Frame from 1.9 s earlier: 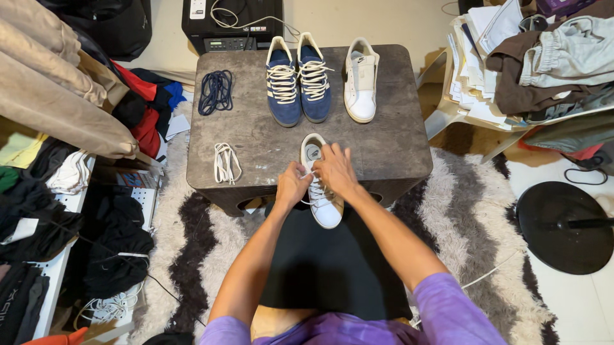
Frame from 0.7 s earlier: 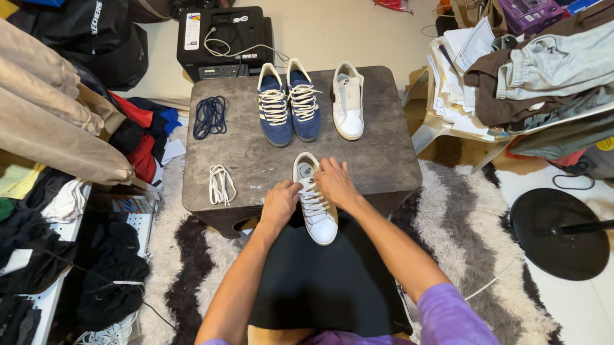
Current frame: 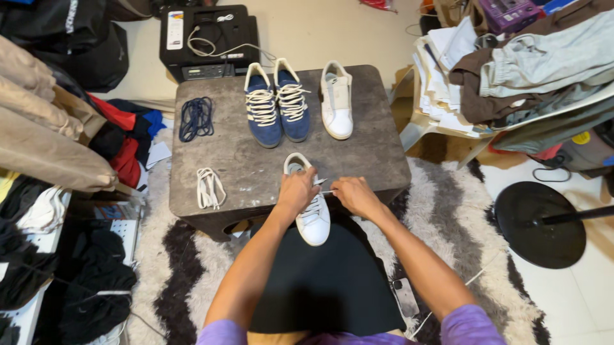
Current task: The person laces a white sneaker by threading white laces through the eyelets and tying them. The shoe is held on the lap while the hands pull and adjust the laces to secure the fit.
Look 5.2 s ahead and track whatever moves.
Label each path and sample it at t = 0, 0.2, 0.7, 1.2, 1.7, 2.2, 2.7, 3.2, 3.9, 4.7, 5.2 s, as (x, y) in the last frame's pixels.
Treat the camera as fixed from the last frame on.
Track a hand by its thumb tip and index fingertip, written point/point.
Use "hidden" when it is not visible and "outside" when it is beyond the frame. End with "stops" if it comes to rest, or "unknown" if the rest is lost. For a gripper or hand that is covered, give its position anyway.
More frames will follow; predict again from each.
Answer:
left hand: (315, 188)/(313, 175) (318, 185)/(318, 176) (274, 177)/(273, 175) (265, 191)/(264, 186) (291, 185)/(293, 178) (308, 182)/(309, 180) stops
right hand: (336, 192)/(334, 190) (340, 190)/(340, 190) (327, 173)/(327, 167) (333, 170)/(333, 166) (337, 169)/(335, 169) (324, 182)/(323, 179) (323, 179)/(322, 177) (322, 179)/(321, 177) (318, 179)/(319, 177) (322, 179)/(320, 179) (316, 179)/(317, 177)

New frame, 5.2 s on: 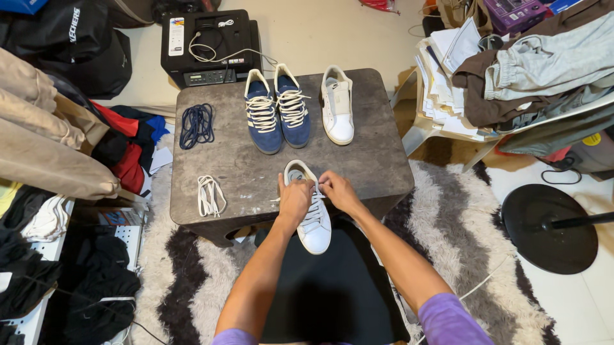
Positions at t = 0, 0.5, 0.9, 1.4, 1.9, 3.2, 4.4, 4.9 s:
left hand: (313, 190)/(313, 189) (300, 188)/(299, 187) (280, 187)/(280, 182) (287, 185)/(287, 188) (286, 196)/(287, 195) (294, 189)/(289, 184) (294, 196)/(289, 192) (293, 195)/(294, 189)
right hand: (321, 184)/(322, 182) (320, 189)/(323, 183) (318, 184)/(324, 178) (295, 196)/(291, 190) (299, 195)/(295, 189) (311, 188)/(312, 185) (304, 197)/(305, 196) (303, 194)/(300, 190)

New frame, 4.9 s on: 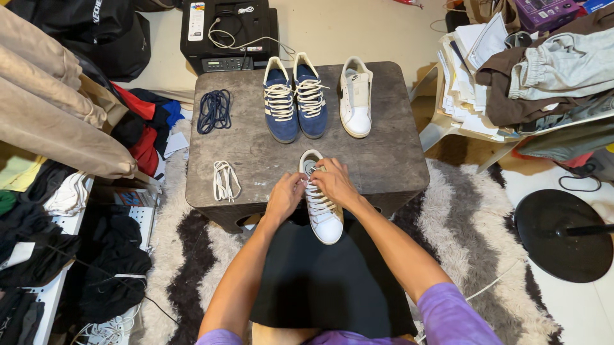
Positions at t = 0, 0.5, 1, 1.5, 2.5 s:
left hand: (305, 184)/(306, 178) (299, 181)/(301, 172) (293, 184)/(291, 173) (290, 182)/(286, 170) (282, 181)/(276, 169)
right hand: (315, 184)/(313, 179) (331, 176)/(324, 164) (346, 185)/(342, 168) (352, 185)/(351, 164) (357, 182)/(358, 159)

